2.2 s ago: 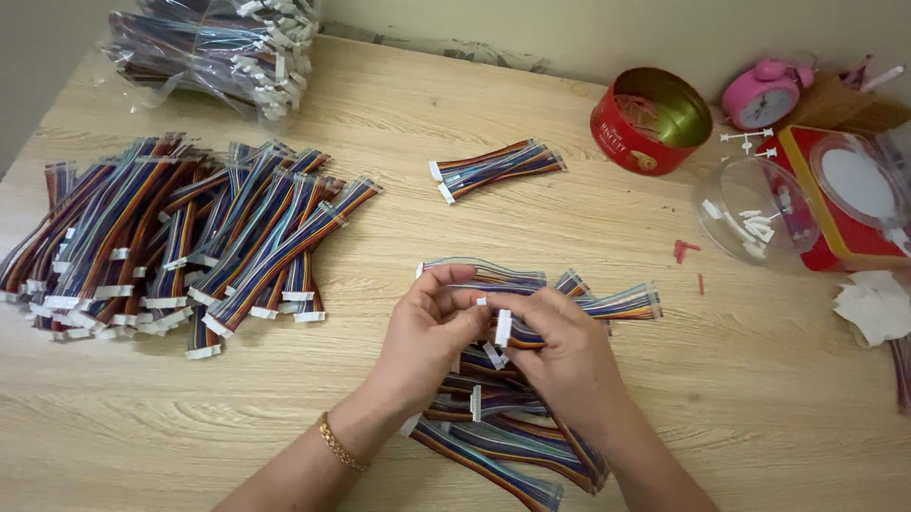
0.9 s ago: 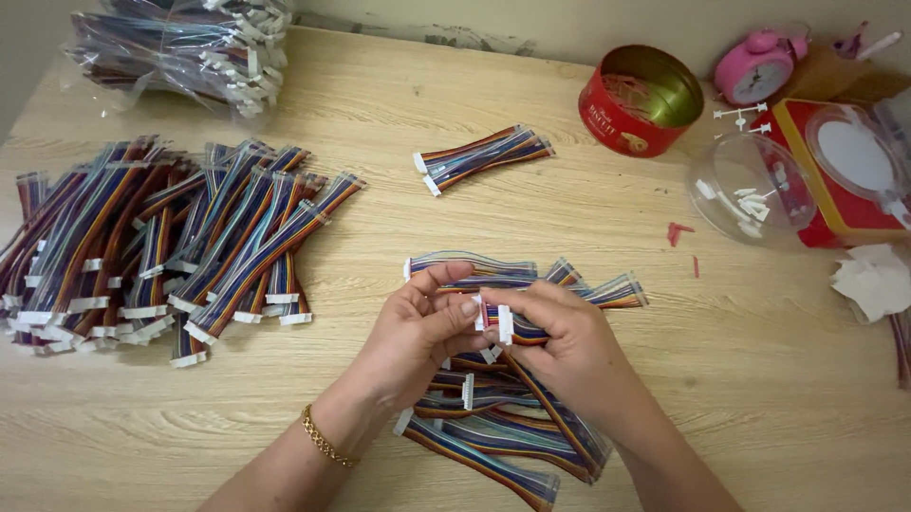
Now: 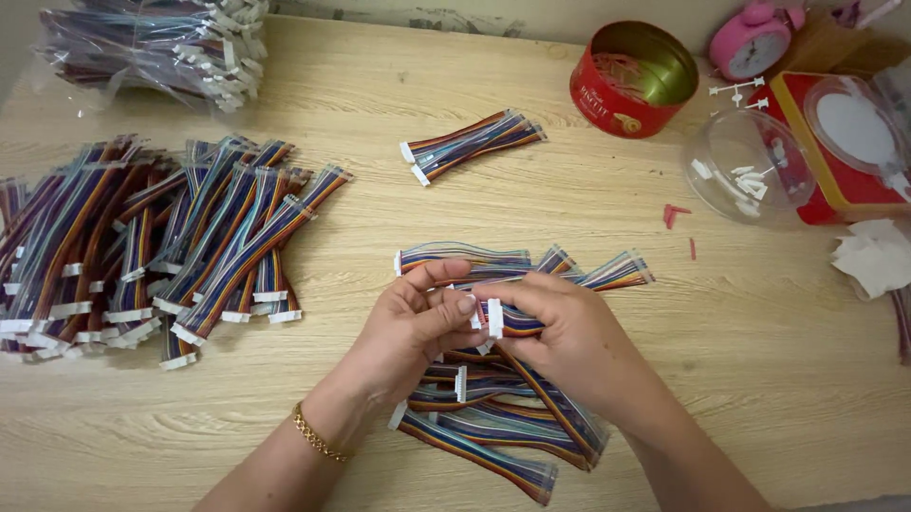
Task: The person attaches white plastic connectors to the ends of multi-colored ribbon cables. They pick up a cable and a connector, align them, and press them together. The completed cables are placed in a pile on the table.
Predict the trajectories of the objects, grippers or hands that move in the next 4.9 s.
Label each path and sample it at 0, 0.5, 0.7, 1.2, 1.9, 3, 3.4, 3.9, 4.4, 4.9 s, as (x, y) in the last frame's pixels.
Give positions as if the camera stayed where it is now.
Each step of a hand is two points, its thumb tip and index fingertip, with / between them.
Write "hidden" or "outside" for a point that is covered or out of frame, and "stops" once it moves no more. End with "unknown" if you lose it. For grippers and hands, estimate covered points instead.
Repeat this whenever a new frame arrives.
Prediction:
multi-colored ribbon cable with white connector: (561, 292) (561, 291) (558, 294) (553, 290) (561, 295) (564, 297) (563, 305) (601, 309) (596, 307) (563, 287)
multi-colored ribbon cable with white connector: (574, 300) (575, 302) (575, 307) (566, 307) (575, 301) (581, 304) (577, 321) (622, 326) (614, 318) (583, 293)
small red plastic strip: (481, 313) hidden hidden hidden (486, 312) (484, 315) hidden hidden hidden (499, 307)
left hand: (464, 295)/(467, 270) (473, 314)/(472, 277) (477, 313)/(470, 276) (473, 311)/(465, 274) (474, 312)/(470, 275) (473, 310)/(476, 274) (476, 312)/(467, 275) (505, 318)/(490, 278) (505, 313)/(488, 281) (484, 306)/(475, 279)
right hand: (497, 344)/(477, 292) (495, 349)/(475, 292) (496, 357)/(475, 292) (482, 347)/(466, 291) (488, 335)/(484, 295) (496, 346)/(482, 299) (500, 363)/(474, 295) (524, 363)/(519, 303) (522, 349)/(517, 299) (509, 334)/(497, 285)

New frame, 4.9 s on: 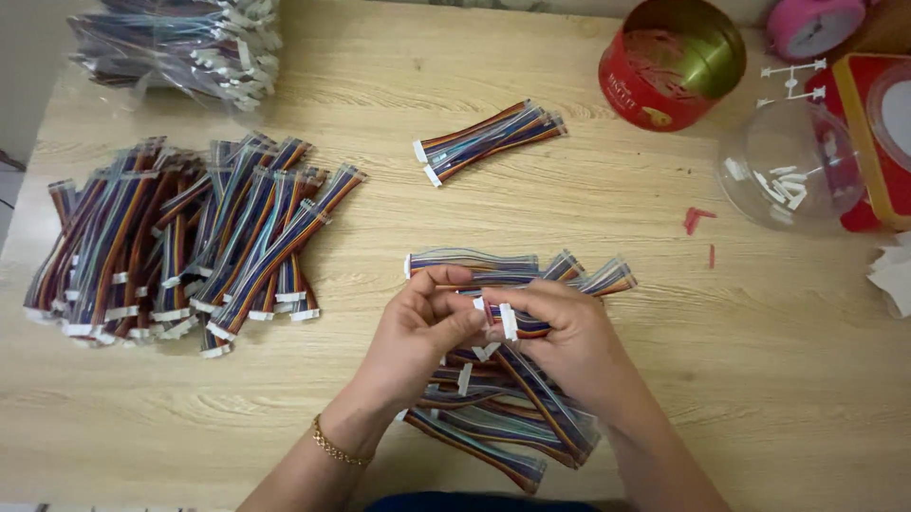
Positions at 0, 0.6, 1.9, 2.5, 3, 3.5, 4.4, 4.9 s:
multi-colored ribbon cable with white connector: (555, 296) (550, 274) (541, 257) (525, 262) (531, 266) (527, 266) (531, 265) (548, 256)
multi-colored ribbon cable with white connector: (574, 306) (566, 285) (578, 294) (566, 298) (566, 296) (563, 297) (571, 291) (573, 285)
small red plastic strip: (488, 313) (480, 296) (478, 283) (478, 288) (476, 289) (480, 291) hidden hidden
left hand: (474, 310)/(469, 280) (468, 288)/(467, 265) (468, 283)/(477, 269) (471, 290)/(479, 279) (464, 291)/(477, 277) (470, 294)/(480, 282) (469, 297)/(481, 284) (455, 267)/(469, 256)
right hand: (496, 341)/(486, 293) (486, 318)/(481, 276) (497, 286)/(521, 294) (489, 293)/(512, 300) (490, 296)/(518, 300) (493, 297)/(524, 306) (494, 302)/(519, 306) (499, 282)/(520, 289)

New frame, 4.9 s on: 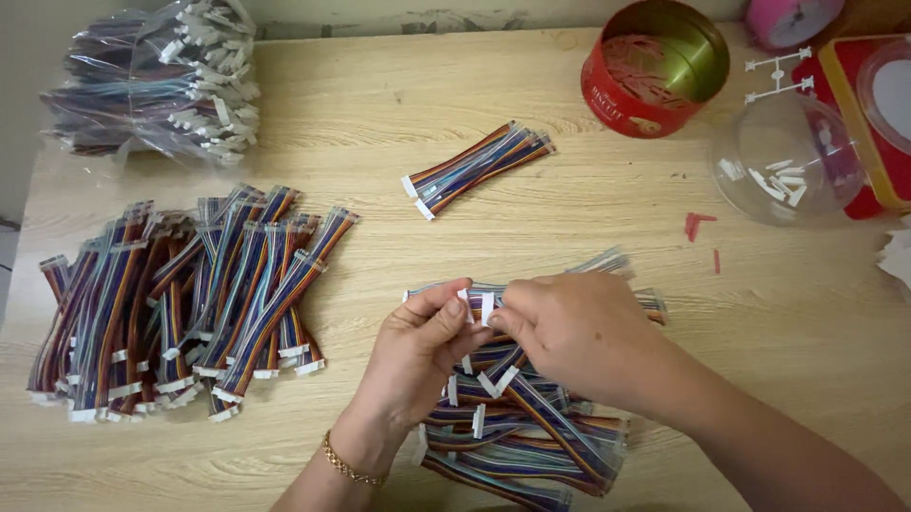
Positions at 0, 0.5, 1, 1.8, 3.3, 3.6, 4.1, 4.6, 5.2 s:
multi-colored ribbon cable with white connector: (547, 284) (517, 301) (518, 288) (547, 285) (526, 280) (521, 279) (537, 281) (490, 288) (490, 288)
multi-colored ribbon cable with white connector: (576, 307) (569, 316) (547, 329) (574, 324) (535, 322) (535, 322) (535, 322) hidden hidden
small red plastic strip: (716, 262) (716, 262) (716, 262) (716, 262) hidden (693, 271) (657, 267) (664, 269) (645, 266)
left hand: (453, 302)/(466, 288) (456, 326)/(464, 311) (470, 325)/(477, 318) (494, 325)/(500, 300) (442, 304)/(452, 318) (428, 303)/(445, 308) (430, 299)/(446, 311) (414, 265)/(397, 250) (417, 204)/(392, 200)
right hand: (498, 319)/(521, 323) (502, 325)/(512, 329) (502, 352)/(514, 345) (515, 328)/(516, 323) (716, 244)/(727, 256) (707, 255)/(697, 266) (663, 281)/(663, 254) (659, 286)/(672, 250) (637, 288)/(647, 249)

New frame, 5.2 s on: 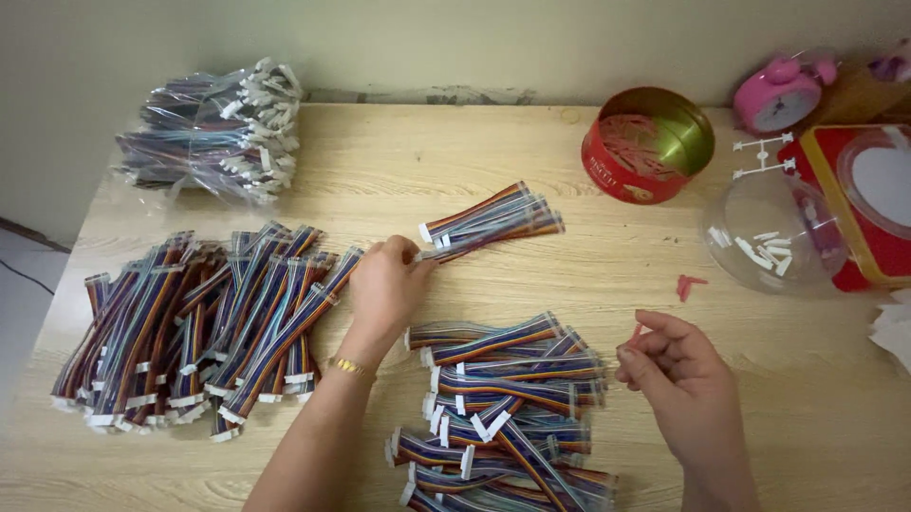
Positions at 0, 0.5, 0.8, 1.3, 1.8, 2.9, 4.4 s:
multi-colored ribbon cable with white connector: (492, 236) (573, 357) (576, 381) (564, 395) stops
small red plastic strip: (636, 334) (477, 393) (461, 405) hidden hidden hidden hidden
left hand: (433, 263)/(411, 258) (463, 348)/(474, 338) (466, 370)/(480, 359) (473, 381)/(463, 341) (473, 374)/(456, 340) (469, 385)/(479, 359) (471, 386)/(481, 367)
right hand: (629, 355)/(638, 319) (486, 383)/(495, 346) (481, 397)/(483, 364) (487, 396)/(469, 365) (489, 387)/(470, 356) (480, 406)/(478, 371) (480, 418)/(476, 384)

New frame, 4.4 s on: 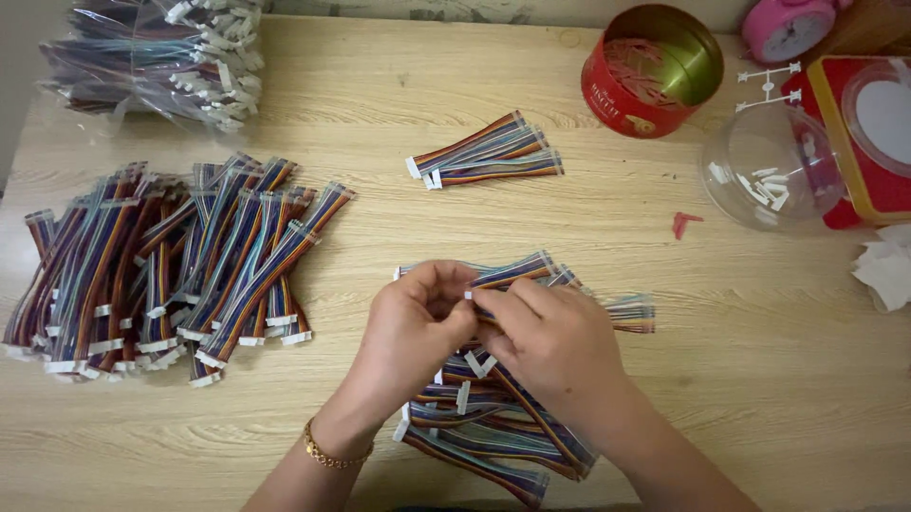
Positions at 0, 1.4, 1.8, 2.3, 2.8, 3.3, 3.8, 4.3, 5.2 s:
multi-colored ribbon cable with white connector: (561, 307) (556, 295) (525, 286) (503, 264) (517, 268) (494, 220) (505, 259) (495, 266) (483, 274)
multi-colored ribbon cable with white connector: (488, 159) (488, 159) (491, 141) (519, 164) (578, 249) (538, 270) (542, 271) (538, 292) (735, 271)
multi-colored ribbon cable with white connector: (467, 144) (467, 144) (467, 144) (475, 131) (518, 243) (450, 273) (436, 240) (465, 238) (483, 255)
left hand: (470, 303)/(480, 284) (462, 291)/(470, 265) (447, 282)/(455, 263) (428, 274)/(435, 255) (431, 283)/(437, 261) (403, 271)/(402, 259) (428, 295)/(375, 239) (435, 303)/(400, 244) (425, 286)/(407, 267)
right hand: (482, 333)/(478, 297) (482, 312)/(481, 272) (478, 165)/(478, 147) (478, 174)/(485, 165) (491, 275)/(512, 273) (456, 283)/(467, 276) (455, 291)/(488, 298) (459, 297)/(477, 304) (699, 234)/(713, 230)

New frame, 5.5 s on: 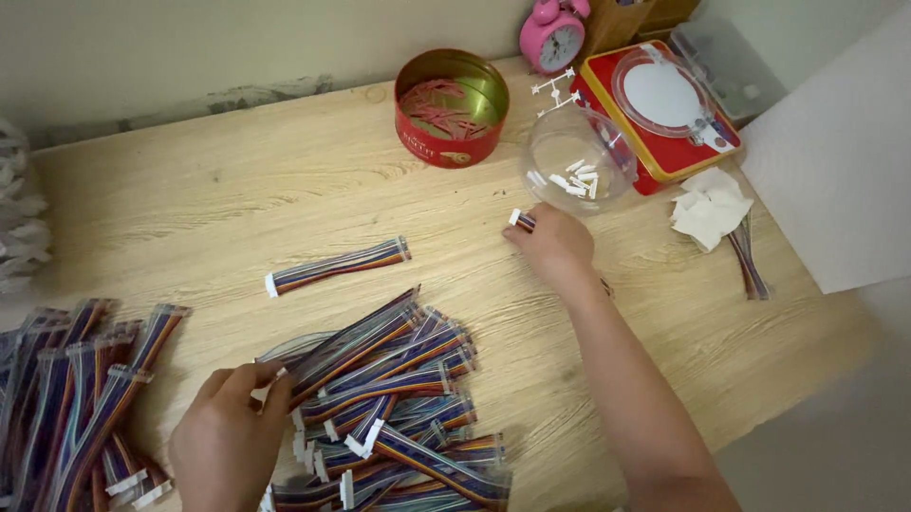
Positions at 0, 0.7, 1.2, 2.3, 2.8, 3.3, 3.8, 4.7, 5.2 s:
multi-colored ribbon cable with white connector: (562, 252) (583, 224) (465, 369) (375, 373) (365, 376) (365, 380) (362, 383) (361, 389) (368, 378)
multi-colored ribbon cable with white connector: (352, 331) (344, 335) (345, 334) (328, 371) (331, 375) (323, 378) (331, 381) (339, 368) (351, 378)
small red plastic strip: (485, 252) (429, 307) (374, 362) hidden hidden hidden hidden hidden hidden
left hand: (285, 379)/(271, 374) (288, 379)/(287, 364) (273, 372)/(280, 356) (288, 411)/(268, 373) (300, 401)/(269, 371) (292, 407)/(249, 378) (282, 412)/(231, 379) (293, 408)/(253, 378) (298, 398)/(265, 377)
right hand: (507, 232)/(532, 228) (541, 210)/(544, 211) (397, 398)/(377, 355) (332, 410)/(301, 382) (335, 407)/(292, 388) (326, 414)/(296, 382) (333, 425)/(284, 404) (324, 421)/(269, 402) (340, 418)/(283, 392)

